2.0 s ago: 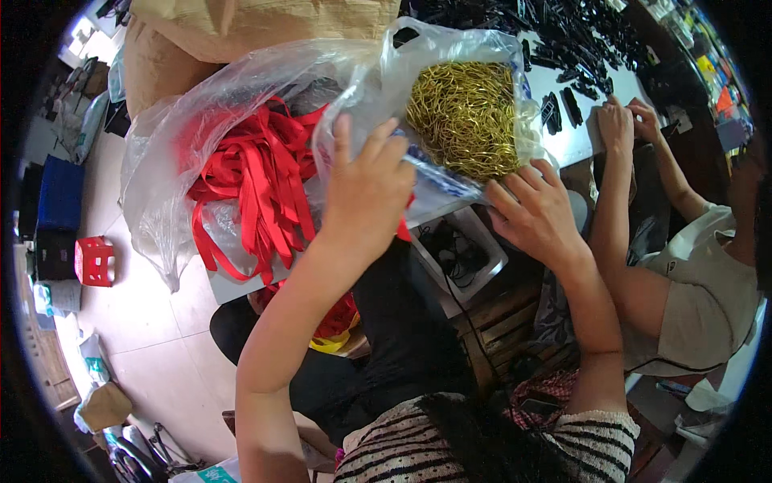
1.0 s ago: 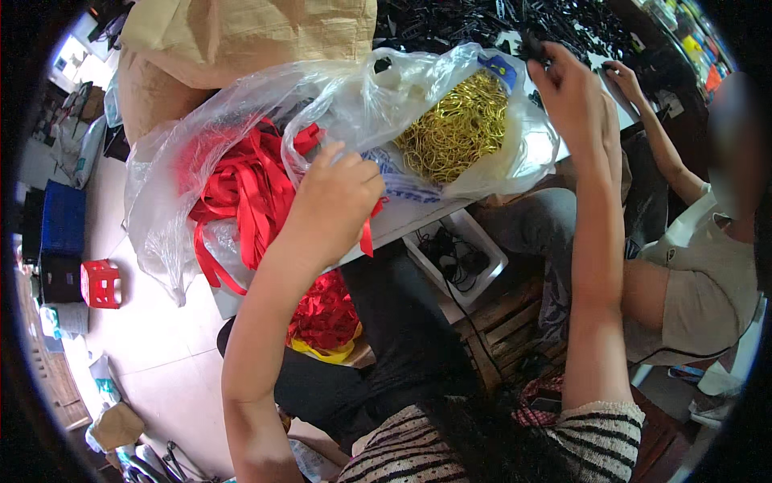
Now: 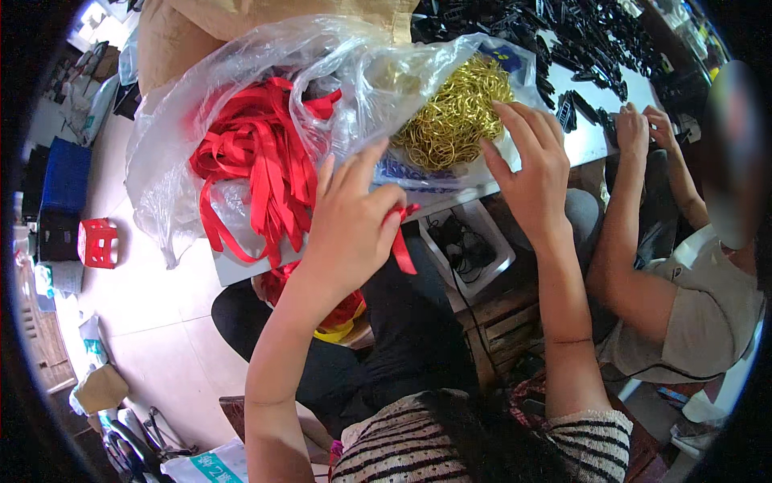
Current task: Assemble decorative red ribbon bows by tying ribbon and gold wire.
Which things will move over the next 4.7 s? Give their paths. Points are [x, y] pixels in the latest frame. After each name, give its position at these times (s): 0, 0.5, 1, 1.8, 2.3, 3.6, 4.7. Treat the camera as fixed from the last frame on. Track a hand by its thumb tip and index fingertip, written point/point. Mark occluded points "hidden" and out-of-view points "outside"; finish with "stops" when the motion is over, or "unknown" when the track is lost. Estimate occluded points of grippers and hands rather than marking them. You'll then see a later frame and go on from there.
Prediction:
red ribbon bow: [401, 223] [386, 231] [382, 293] [354, 283] [317, 317] [332, 325] [342, 325]
gold wire loop: hidden hidden hidden [371, 242] [350, 299] [349, 316] [343, 312]
left hand: [389, 216]/[394, 203] [378, 229]/[380, 213] [383, 295]/[383, 280] [364, 288]/[353, 273] [318, 328]/[333, 312] [330, 335]/[339, 329] [339, 331]/[338, 316]
right hand: [482, 146]/[492, 103] [465, 138]/[456, 124] [427, 151]/[432, 140] [407, 228]/[398, 217] [372, 299]/[373, 295] [353, 290]/[352, 293] [361, 316]/[357, 312]

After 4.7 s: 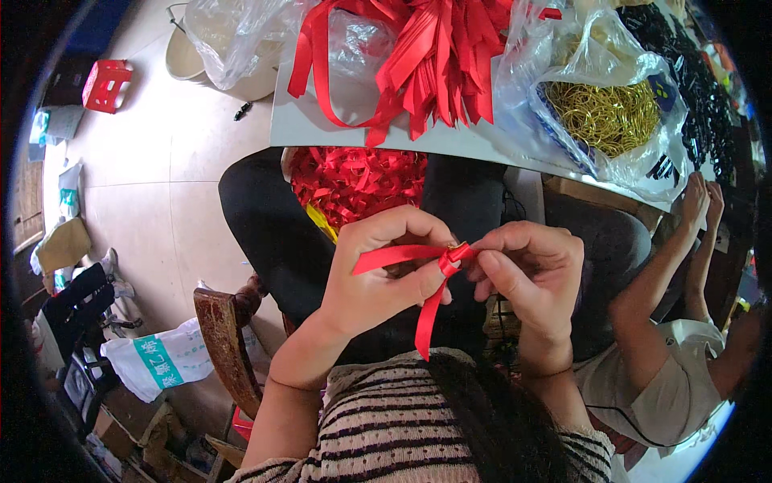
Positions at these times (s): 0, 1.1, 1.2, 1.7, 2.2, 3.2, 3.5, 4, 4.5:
red ribbon bow: [449, 260] [456, 264] [467, 257] [461, 255] [473, 252] [459, 242] [463, 245] [454, 277] [454, 253]
gold wire loop: [457, 244] [473, 255] [482, 237] [495, 243] hidden hidden [454, 227] hidden hidden
left hand: [444, 266]/[445, 246] [455, 280]/[453, 250] [457, 264]/[445, 233] [439, 265]/[435, 253] [445, 266]/[459, 249] [445, 260]/[447, 243] [443, 258]/[447, 240] [433, 278]/[413, 282] [444, 253]/[427, 265]
right hand: [482, 258]/[474, 250] [469, 274]/[480, 264] [473, 273]/[485, 263] [493, 253]/[504, 249] [527, 217]/[459, 214] [466, 249]/[476, 240] [468, 243]/[477, 241] [473, 281]/[480, 268] [467, 249]/[475, 250]

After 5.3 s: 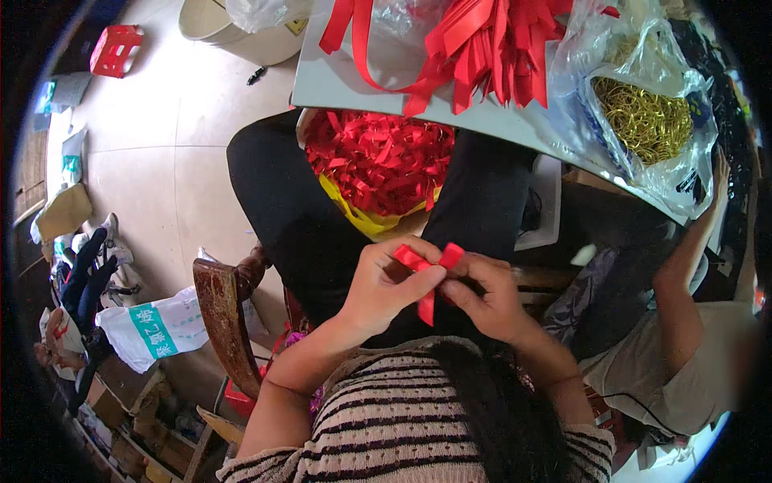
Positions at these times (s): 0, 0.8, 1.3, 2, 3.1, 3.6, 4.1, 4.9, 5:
red ribbon bow: hidden [386, 165] [414, 199] [439, 238] [455, 201] [456, 239] [462, 254] [447, 260] [444, 267]
left hand: [435, 270]/[434, 258] [386, 185]/[400, 163] [410, 224]/[410, 214] [429, 217]/[452, 223] [440, 241]/[440, 179] [452, 259]/[451, 220] [451, 267]/[443, 255] [425, 208]/[422, 195] [436, 217]/[435, 207]
right hand: [445, 285]/[452, 275] [413, 206]/[424, 193] [398, 256]/[393, 185] [452, 229]/[468, 220] [454, 240]/[460, 204] [471, 254]/[468, 237] [475, 266]/[469, 244] [484, 285]/[483, 268] [480, 295]/[480, 287]

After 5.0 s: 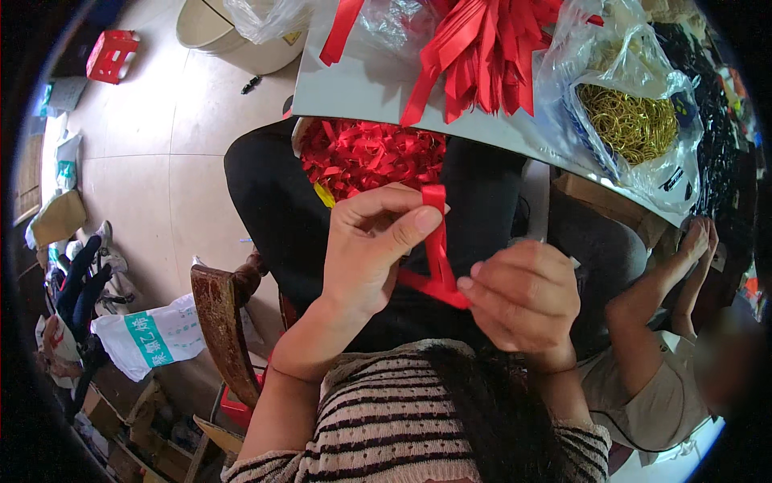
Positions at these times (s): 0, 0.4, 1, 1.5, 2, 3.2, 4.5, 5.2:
red ribbon bow: [439, 266] [471, 278] [445, 254] [463, 246] [500, 263] [475, 235] [497, 254] [484, 243]
gold wire loop: hidden hidden hidden [628, 159] [524, 214] [478, 217] [492, 229] [503, 245]
left hand: [431, 218]/[430, 208] [456, 288]/[467, 266] [454, 259]/[444, 242] [474, 252]/[464, 235] [504, 274]/[498, 251] [472, 239]/[470, 220] [485, 259]/[456, 213] [472, 251]/[462, 230]
right hand: [475, 293]/[474, 284] [489, 260]/[492, 252] [587, 176]/[592, 167] [627, 154]/[634, 153] [534, 218]/[548, 209] [492, 253]/[503, 227] [494, 267]/[509, 253] [514, 243]/[522, 235]

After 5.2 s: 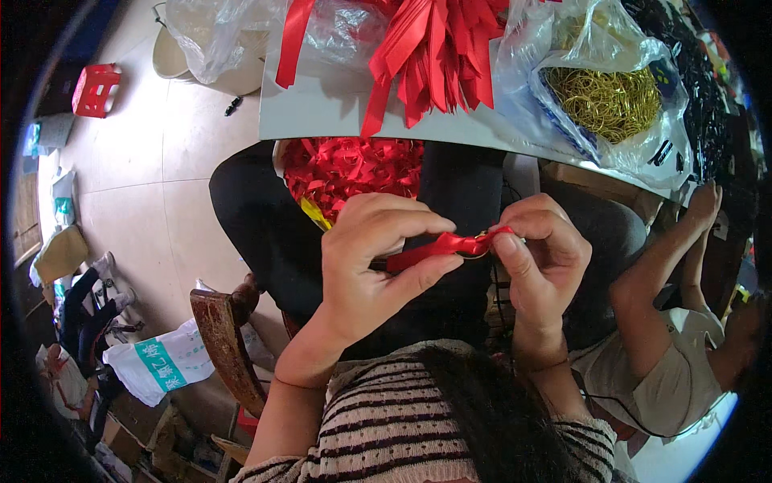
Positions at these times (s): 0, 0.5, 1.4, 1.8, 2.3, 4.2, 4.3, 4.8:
red ribbon bow: [458, 245] [469, 242] [458, 251] [466, 247] [461, 253] [453, 255] [456, 251] [434, 244]
left hand: [446, 254]/[433, 235] [447, 247]/[451, 237] [441, 243]/[441, 246] [442, 251]/[436, 245] [437, 258]/[424, 251] [430, 246]/[417, 254] [450, 265]/[436, 253] [440, 257]/[446, 242]
right hand: [489, 242]/[498, 232] [470, 247]/[473, 234] [482, 237]/[481, 237] [484, 244]/[486, 238] [491, 250]/[491, 237] [478, 250]/[480, 246] [474, 248]/[478, 243] [461, 259]/[465, 268]

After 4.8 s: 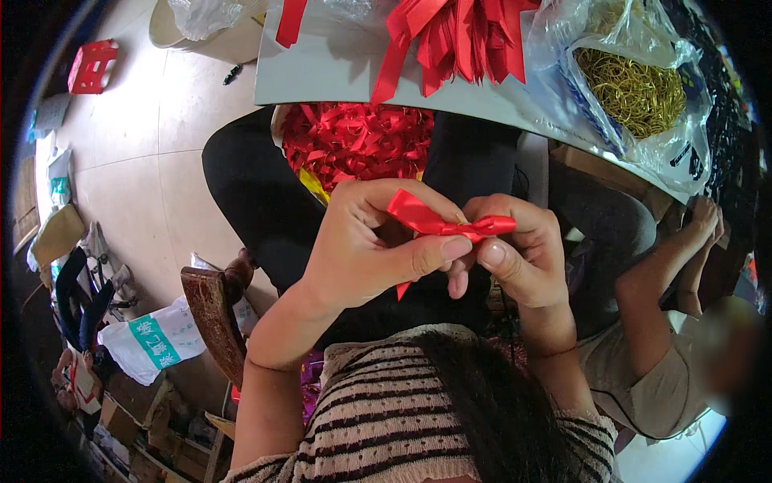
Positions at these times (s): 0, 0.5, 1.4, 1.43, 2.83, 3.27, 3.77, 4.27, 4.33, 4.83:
red ribbon bow: [452, 228] [453, 225] [472, 270] [471, 275] hidden hidden hidden hidden hidden hidden
red ribbon strip: hidden hidden hidden hidden hidden [482, 57] [416, 87] [390, 71] [398, 69] [391, 62]
left hand: [460, 245]/[467, 227] [464, 242]/[458, 222] [461, 252]/[455, 267] [462, 257]/[454, 273] [389, 210]/[393, 192] [425, 212]/[419, 201] [408, 93]/[415, 123] [392, 83]/[395, 111] [400, 84]/[400, 112] [399, 77]/[393, 106]
right hand: [482, 247]/[482, 256] [498, 231]/[506, 215] [480, 267]/[493, 257] [481, 274]/[494, 264] [489, 94]/[492, 67] [474, 95]/[511, 107] [429, 205]/[453, 203] [468, 197]/[486, 180] [466, 192]/[482, 176] [473, 201]/[476, 187]

